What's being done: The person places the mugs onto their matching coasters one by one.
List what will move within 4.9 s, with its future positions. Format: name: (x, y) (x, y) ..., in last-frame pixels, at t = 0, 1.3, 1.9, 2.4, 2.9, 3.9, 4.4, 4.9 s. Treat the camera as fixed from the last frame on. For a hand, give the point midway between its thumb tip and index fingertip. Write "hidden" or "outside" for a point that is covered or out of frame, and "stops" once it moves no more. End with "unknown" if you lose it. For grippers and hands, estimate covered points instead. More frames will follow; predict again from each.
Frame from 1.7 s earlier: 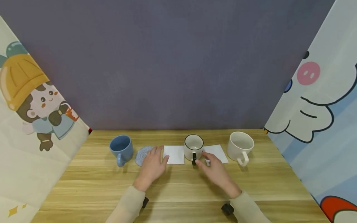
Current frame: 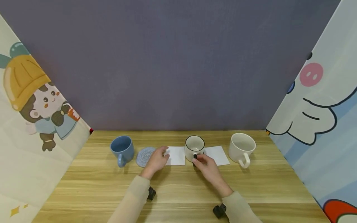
white mug with black rim and handle: (195, 149) (195, 149) (196, 147) (195, 146) (194, 144) (188, 144) (183, 146) (181, 146)
left hand: (170, 152) (167, 158) stops
right hand: (196, 160) (194, 159) (194, 158) (194, 157) (192, 155) (187, 155) (181, 157) (179, 157)

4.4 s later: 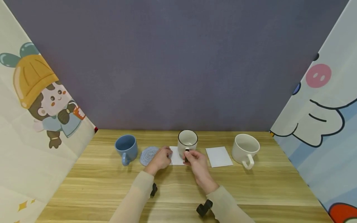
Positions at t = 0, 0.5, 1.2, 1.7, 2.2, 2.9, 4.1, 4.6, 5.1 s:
white mug with black rim and handle: (187, 144) (185, 144) (183, 146) (181, 146) stops
left hand: (171, 158) (171, 158) (171, 158) (171, 158) (171, 158) (169, 162) (171, 162) (178, 161) (186, 159)
right hand: (186, 154) (184, 154) (181, 156) (179, 157) (177, 158) (188, 163) (212, 166) (223, 165) (235, 161)

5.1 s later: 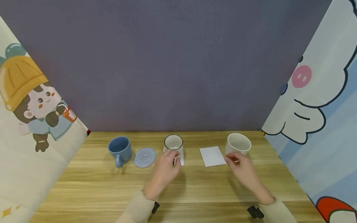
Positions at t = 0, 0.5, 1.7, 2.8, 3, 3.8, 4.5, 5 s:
left hand: (181, 159) (191, 157) (198, 155) (204, 152) (206, 152) (207, 161) stops
right hand: (228, 159) (237, 156) (243, 157) stops

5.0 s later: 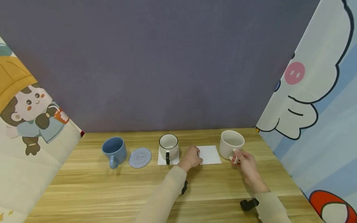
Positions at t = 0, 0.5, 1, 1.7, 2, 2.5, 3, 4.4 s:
large cream mug: (231, 146) (230, 145) (227, 144) (223, 142) (220, 143) (216, 143) (214, 144) (211, 145)
right hand: (237, 154) (236, 154) (233, 154) (228, 153) (225, 153) (221, 154) (219, 155) (216, 155)

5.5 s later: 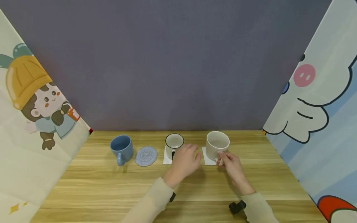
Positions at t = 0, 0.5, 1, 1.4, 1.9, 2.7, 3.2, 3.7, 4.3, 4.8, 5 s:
left hand: (201, 152) (185, 153) (157, 147) (137, 143) (123, 148) (119, 156) (123, 158) (120, 158) stops
right hand: (221, 156) (221, 156) (222, 156) (221, 157) (222, 157) (221, 156) (222, 156) (225, 156) (220, 150) (207, 147) (201, 145)

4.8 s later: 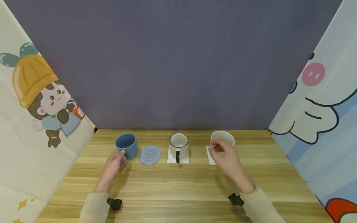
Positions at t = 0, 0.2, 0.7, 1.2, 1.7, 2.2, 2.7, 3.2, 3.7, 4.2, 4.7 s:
right hand: (212, 147) (206, 144) (195, 141) (181, 140) (168, 141) (161, 143) (155, 148) (154, 150) (155, 153) (157, 154) (159, 156)

